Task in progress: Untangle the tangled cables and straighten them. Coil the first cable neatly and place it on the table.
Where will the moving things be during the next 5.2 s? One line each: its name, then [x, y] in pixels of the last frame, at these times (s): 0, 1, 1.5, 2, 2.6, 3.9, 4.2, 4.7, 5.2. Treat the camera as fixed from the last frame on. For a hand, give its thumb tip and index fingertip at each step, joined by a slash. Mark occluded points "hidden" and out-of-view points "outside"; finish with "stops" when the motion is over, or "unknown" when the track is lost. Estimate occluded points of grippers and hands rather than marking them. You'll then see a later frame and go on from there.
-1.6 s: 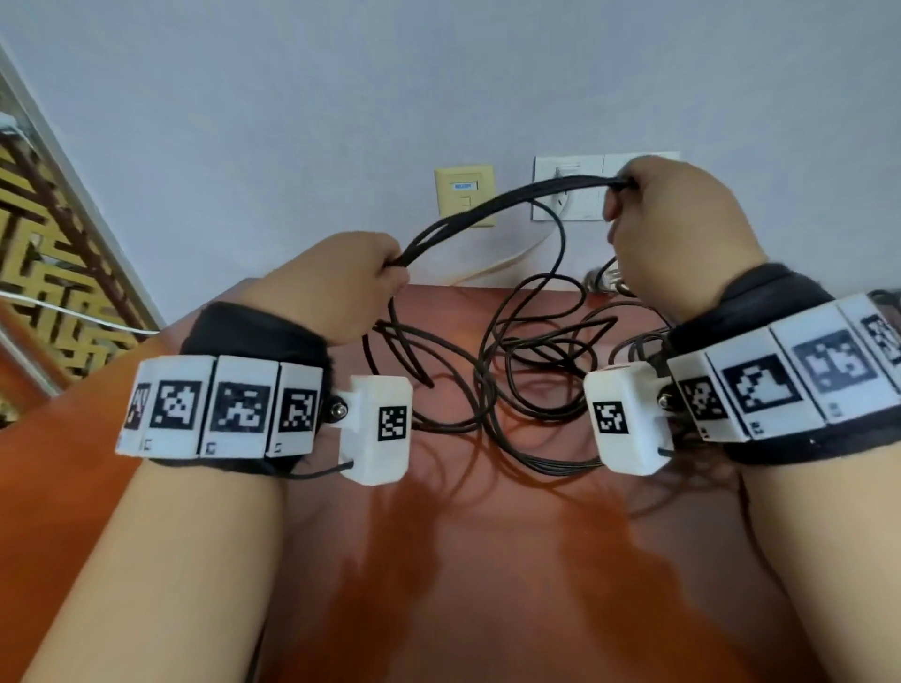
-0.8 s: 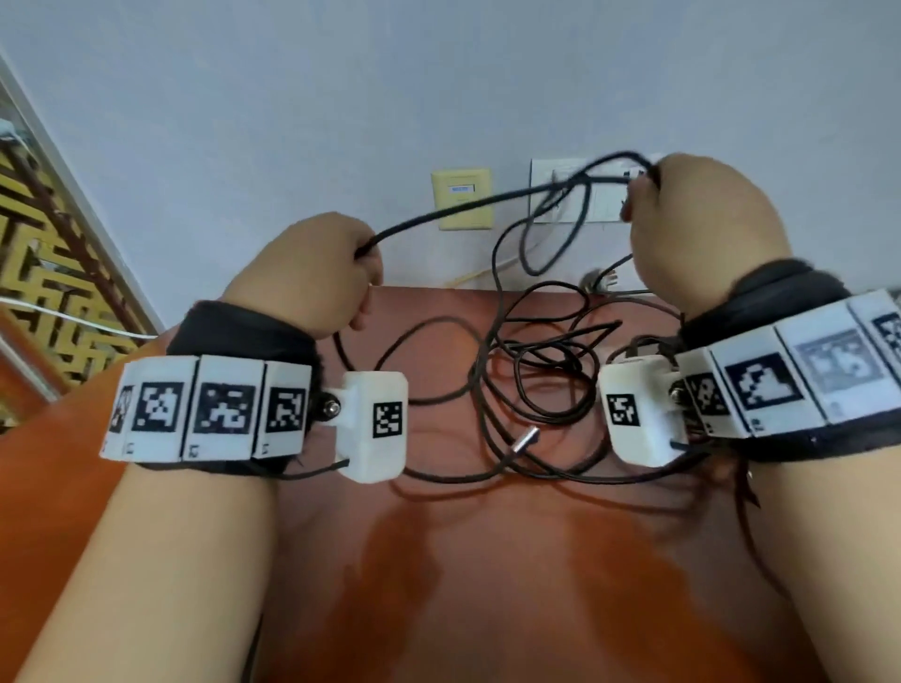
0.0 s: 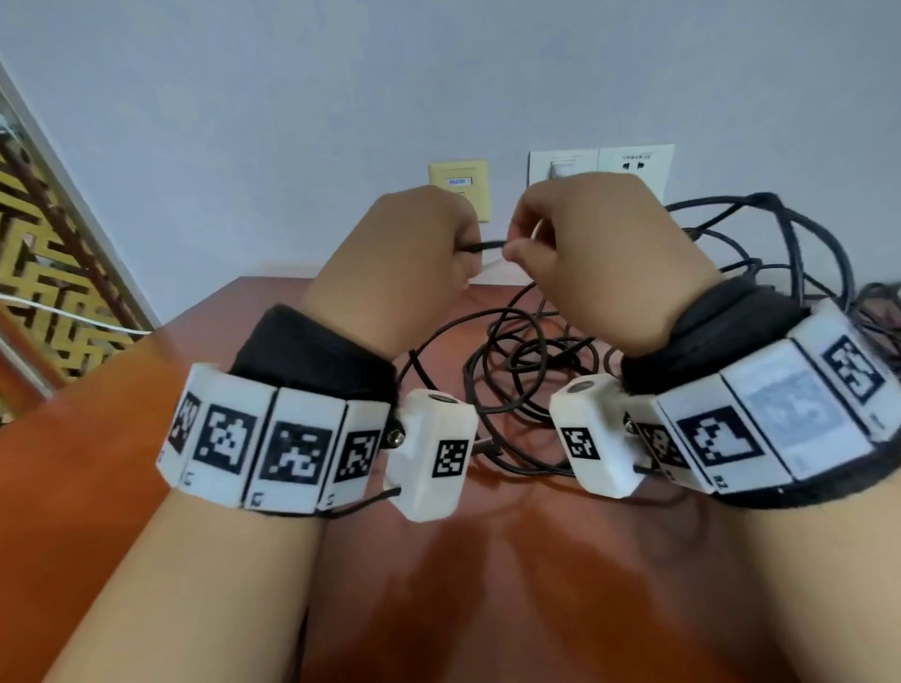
long black cable: [493, 246] [487, 192] [502, 331] [505, 378] [576, 410] [490, 310] [578, 329] [536, 339] [497, 345]
left hand: [470, 245]/[466, 260] [441, 184]/[430, 229] [448, 319]/[437, 315] [397, 404]/[399, 404] [519, 427]/[514, 451] [182, 25]/[246, 37] [574, 279]/[578, 304] [518, 202]/[527, 226] [522, 174]/[521, 221]
right hand: [504, 231]/[508, 239] [423, 320]/[436, 326] [626, 225]/[614, 259] [556, 253]/[558, 281] [582, 284]/[583, 314] [558, 300]/[588, 362] [633, 231]/[622, 273] [564, 239]/[551, 219] [498, 277]/[491, 306]

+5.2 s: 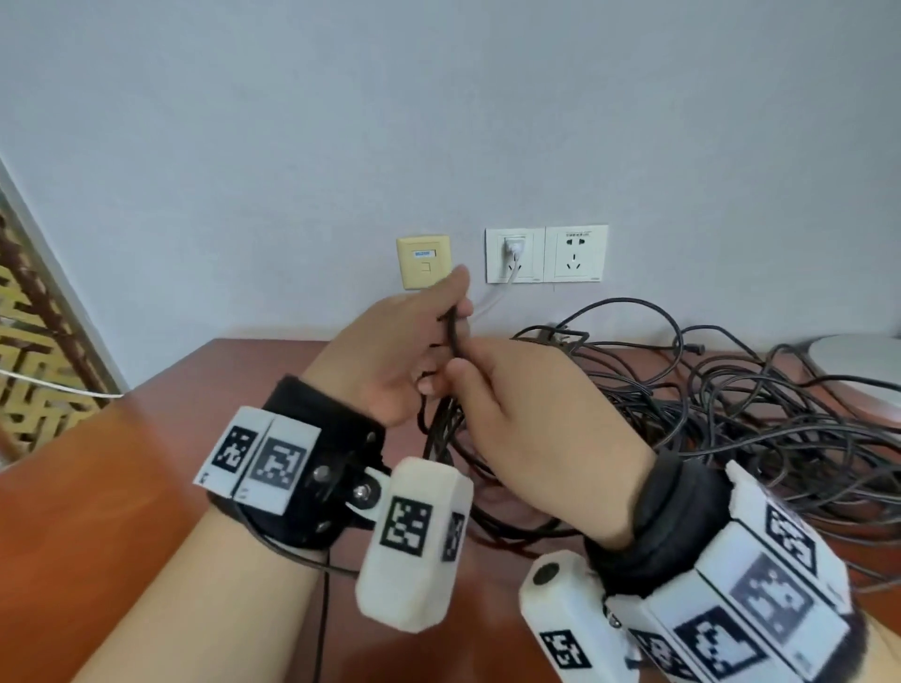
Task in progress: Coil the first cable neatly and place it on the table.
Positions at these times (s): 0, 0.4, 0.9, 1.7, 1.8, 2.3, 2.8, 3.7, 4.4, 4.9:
long black cable: [445, 415] [408, 390] [415, 406] [380, 382] [389, 387] [457, 395] [396, 379] [437, 395] [464, 430] [424, 390]
left hand: [465, 267]/[464, 307] [407, 237]/[425, 271] [383, 236]/[406, 275] [242, 184]/[203, 270] [295, 206]/[247, 302] [408, 224]/[390, 306] [322, 189]/[329, 260] [380, 235]/[338, 335] [496, 342]/[485, 373] [430, 258]/[422, 317]
right hand: [441, 359]/[438, 382] [416, 403]/[445, 444] [421, 420]/[448, 461] [491, 361]/[538, 409] [499, 367]/[522, 411] [418, 437]/[466, 443] [398, 428]/[427, 471] [540, 360]/[517, 371] [494, 373]/[497, 300] [426, 399]/[452, 431]

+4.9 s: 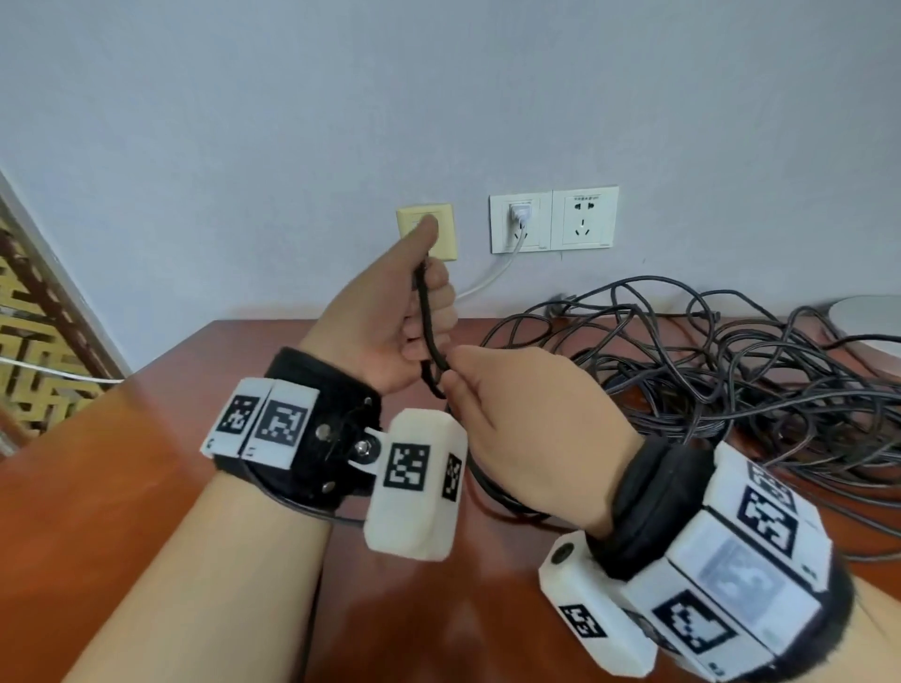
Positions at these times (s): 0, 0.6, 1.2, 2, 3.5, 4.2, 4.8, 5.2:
long black cable: [434, 359] [441, 385] [456, 390] [395, 357] [448, 302] [442, 351] [468, 393] [475, 392]
left hand: [435, 219]/[429, 281] [409, 200]/[426, 273] [382, 182]/[372, 296] [312, 176]/[264, 256] [310, 183]/[320, 217] [422, 246]/[363, 291] [444, 242]/[411, 281] [416, 209]/[399, 262]
right hand: [437, 368]/[465, 401] [408, 395]/[464, 423] [464, 388]/[484, 382] [529, 352]/[545, 385] [490, 343]/[512, 364] [439, 349]/[480, 390] [534, 244]/[533, 292] [522, 303]/[497, 315]

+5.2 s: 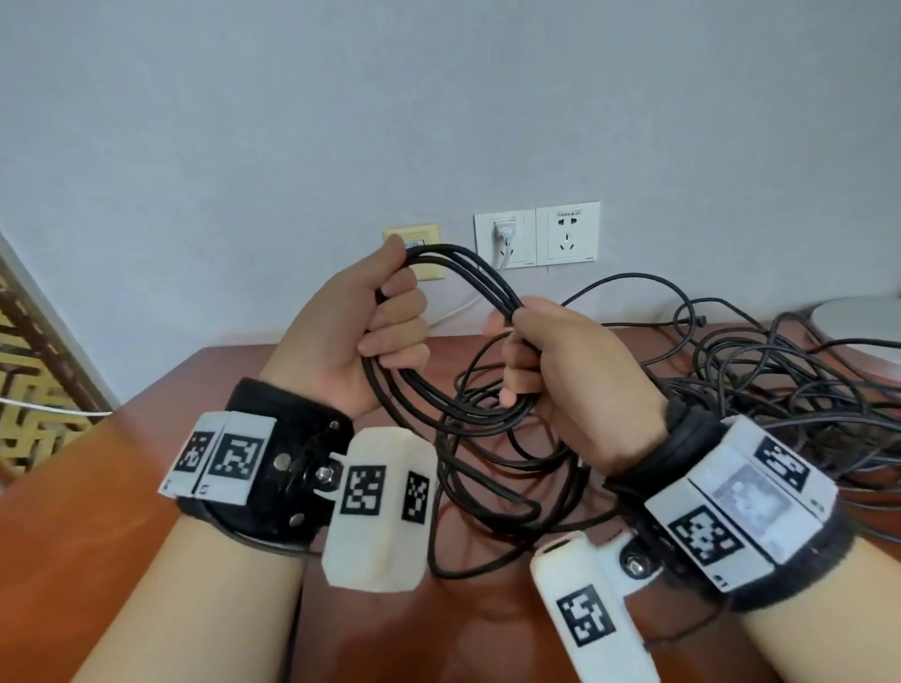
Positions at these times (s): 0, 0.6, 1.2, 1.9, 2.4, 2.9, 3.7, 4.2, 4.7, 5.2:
long black cable: [465, 415] [411, 362] [434, 362] [461, 409] [475, 366] [466, 361] [461, 381] [456, 386] [384, 367] [366, 395]
left hand: [398, 236]/[383, 290] [299, 203]/[301, 263] [320, 215]/[317, 282] [502, 272]/[445, 308] [520, 228]/[490, 291] [497, 305]/[527, 282] [513, 315]/[511, 269] [500, 318]/[538, 277] [312, 242]/[349, 215] [339, 289]/[391, 245]
right hand: [508, 324]/[483, 337] [428, 397]/[497, 448] [481, 440]/[547, 487] [408, 474]/[470, 284] [448, 388]/[494, 333] [451, 391]/[495, 279] [470, 325]/[479, 363] [469, 309]/[478, 345] [448, 398]/[478, 451] [473, 433]/[495, 481]

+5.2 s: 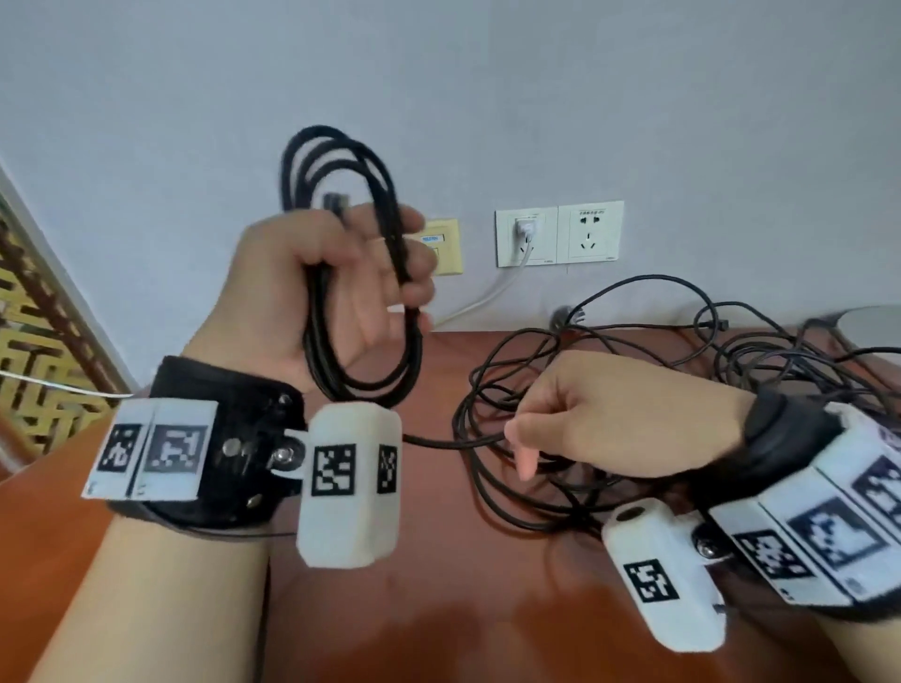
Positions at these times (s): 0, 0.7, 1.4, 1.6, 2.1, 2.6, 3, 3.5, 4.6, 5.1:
long black cable: [394, 383] [509, 381] [485, 377] [488, 402] [508, 394] [428, 355] [434, 350] [519, 385] [405, 343] [395, 370]
left hand: [374, 277]/[423, 235] [531, 343]/[533, 316] [487, 330]/[507, 295] [497, 315]/[516, 279] [560, 311]/[570, 298] [406, 244]/[406, 245] [439, 266]/[447, 251] [538, 363]/[567, 324] [340, 262]/[329, 246] [353, 263]/[387, 210]
right hand: [497, 425]/[517, 474] [565, 316]/[554, 279] [518, 304]/[522, 350] [509, 303]/[507, 342] [517, 353]/[504, 347] [461, 367]/[438, 363] [452, 354]/[443, 343] [555, 250]/[541, 190] [455, 380]/[471, 415] [519, 391]/[535, 444]

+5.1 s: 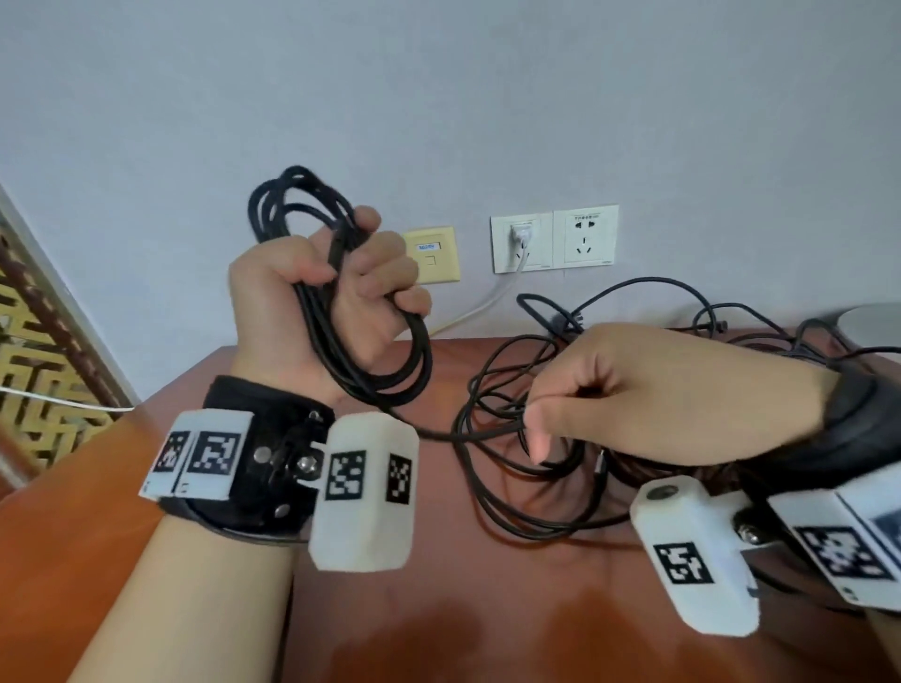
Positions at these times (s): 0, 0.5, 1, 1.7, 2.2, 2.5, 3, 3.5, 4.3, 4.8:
long black cable: [387, 383] [527, 326] [448, 282] [489, 391] [498, 383] [493, 399] [478, 370] [453, 358] [360, 349] [495, 397]
left hand: [343, 277]/[377, 223] [525, 377]/[557, 340] [444, 321]/[450, 278] [512, 350]/[548, 310] [509, 281]/[561, 297] [518, 300]/[521, 313] [484, 303]/[480, 277] [445, 285]/[454, 262] [289, 273]/[278, 268] [521, 375]/[528, 331]
right hand: [513, 401]/[530, 455] [565, 319]/[545, 343] [572, 304]/[574, 356] [511, 313]/[506, 335] [506, 330]/[484, 303] [490, 342]/[479, 350] [458, 399]/[450, 332] [452, 392]/[432, 333] [501, 399]/[521, 434] [547, 347]/[533, 337]

